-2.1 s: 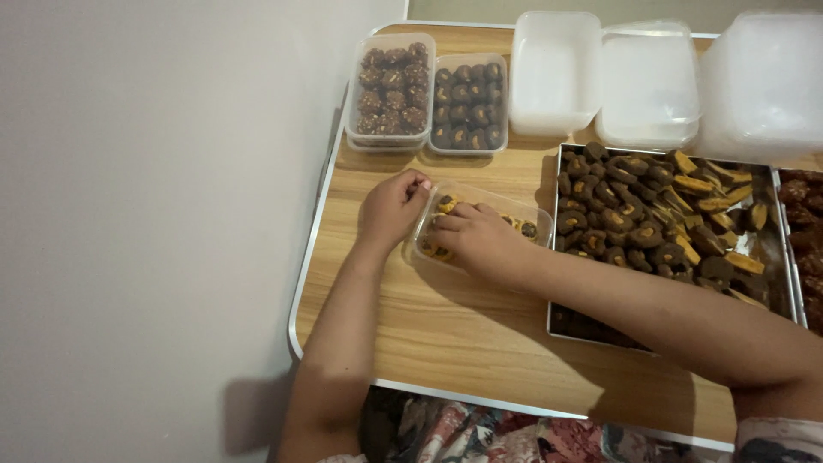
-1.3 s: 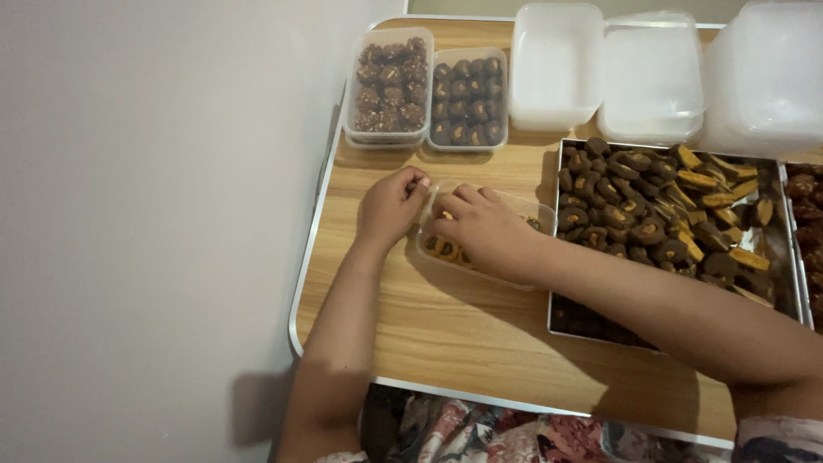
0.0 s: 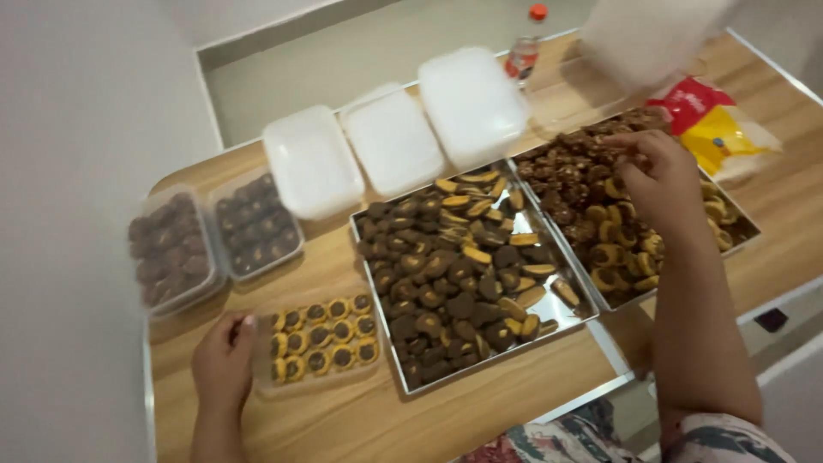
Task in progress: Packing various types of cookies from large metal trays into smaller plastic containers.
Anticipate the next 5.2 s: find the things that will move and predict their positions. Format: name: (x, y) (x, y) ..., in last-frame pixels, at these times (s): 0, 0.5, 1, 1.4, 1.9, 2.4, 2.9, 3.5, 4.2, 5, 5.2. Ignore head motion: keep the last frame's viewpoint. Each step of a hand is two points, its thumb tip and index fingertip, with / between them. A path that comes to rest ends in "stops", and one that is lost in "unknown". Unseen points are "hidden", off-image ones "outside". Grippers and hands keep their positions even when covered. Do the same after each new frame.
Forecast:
round yellow cookie with chocolate center: hidden (614, 185) (614, 185) (614, 185) (613, 185) (615, 188) (630, 158) (629, 152) (625, 152) (411, 280) (379, 300)
right hand: (628, 164)/(607, 142) (649, 176)/(641, 169) (625, 194)/(629, 196) (617, 189)/(629, 193) (601, 189)/(637, 214) (611, 197)/(624, 197) (619, 174)/(636, 153) (618, 167)/(639, 142) (617, 167)/(634, 144) (418, 294)/(412, 270) (388, 314)/(377, 290)

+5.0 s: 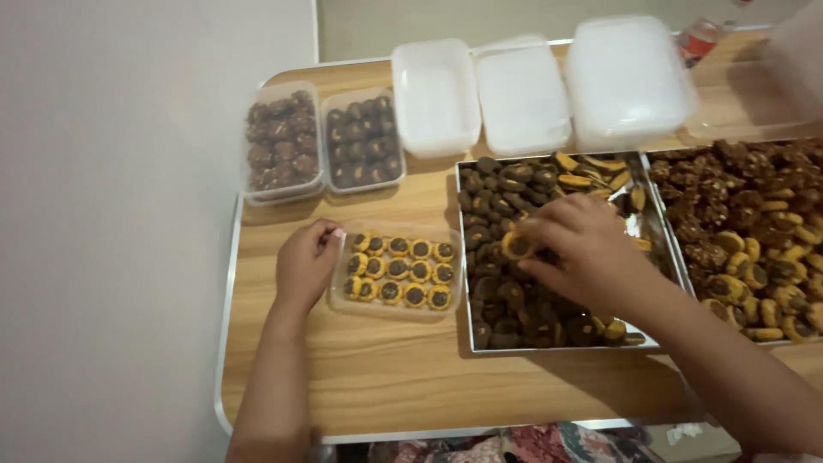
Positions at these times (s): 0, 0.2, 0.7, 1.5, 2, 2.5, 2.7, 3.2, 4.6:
round yellow cookie with chocolate center: (516, 244) (467, 254) (442, 248) stops
left hand: (340, 234)/(342, 230) (341, 232)/(343, 227) (339, 234)/(341, 232) (337, 234)/(340, 230) (338, 232)/(342, 229) (333, 230)/(336, 230) (330, 228)/(334, 227) (332, 226)/(334, 228) (326, 227)/(323, 233)
right hand: (518, 260)/(523, 234) (473, 271)/(469, 244) (454, 261)/(449, 239) (455, 245)/(450, 239) (549, 213)/(555, 204) (808, 196)/(809, 189) (806, 221)/(796, 207) (790, 251)/(762, 232) (769, 254)/(737, 245)

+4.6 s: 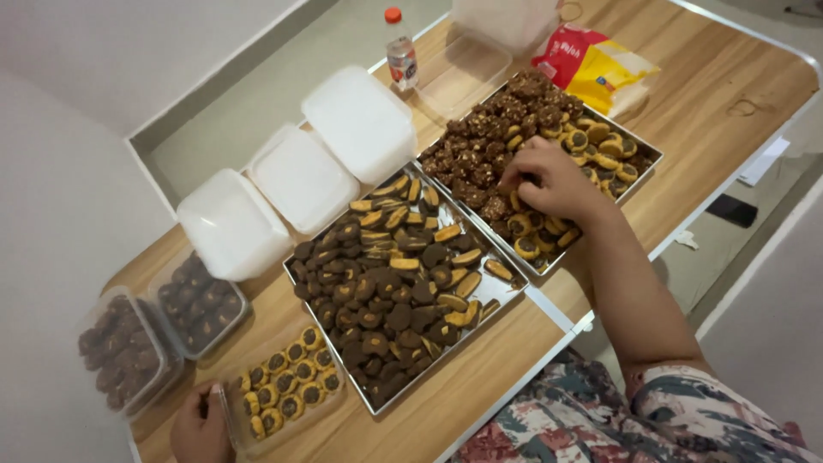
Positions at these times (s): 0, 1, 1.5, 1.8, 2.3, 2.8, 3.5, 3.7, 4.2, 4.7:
right hand: (524, 186)/(505, 191) (548, 164)/(525, 162) (554, 159)/(530, 158) (555, 158)/(532, 154) (537, 211)/(521, 206) (540, 228)/(526, 210) (538, 229)/(521, 213) (538, 231)/(521, 212) (533, 236)/(522, 212) (526, 233)/(521, 221)

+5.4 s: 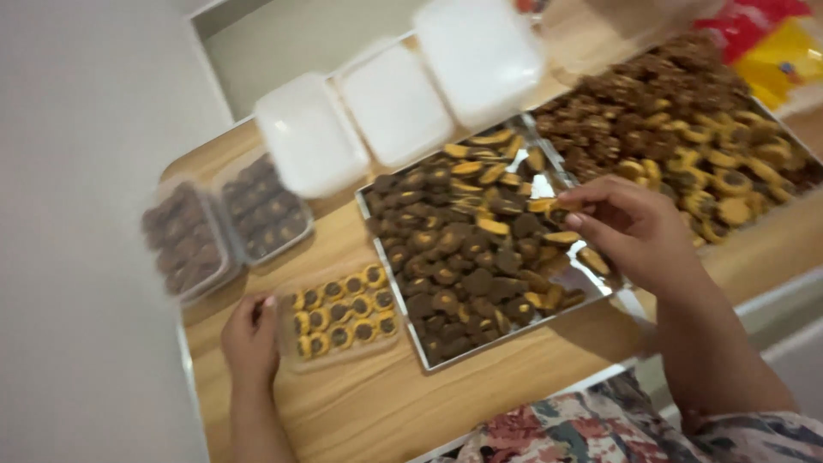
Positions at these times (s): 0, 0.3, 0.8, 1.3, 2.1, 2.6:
round yellow cookie with chocolate center: (564, 206) (477, 237) (379, 294) (393, 293) (387, 292) (387, 294)
right hand: (567, 218)/(560, 203) (478, 257)/(461, 231) (368, 291)/(357, 292) (377, 296)/(371, 294) (387, 296)/(381, 299) (516, 189)/(502, 183)

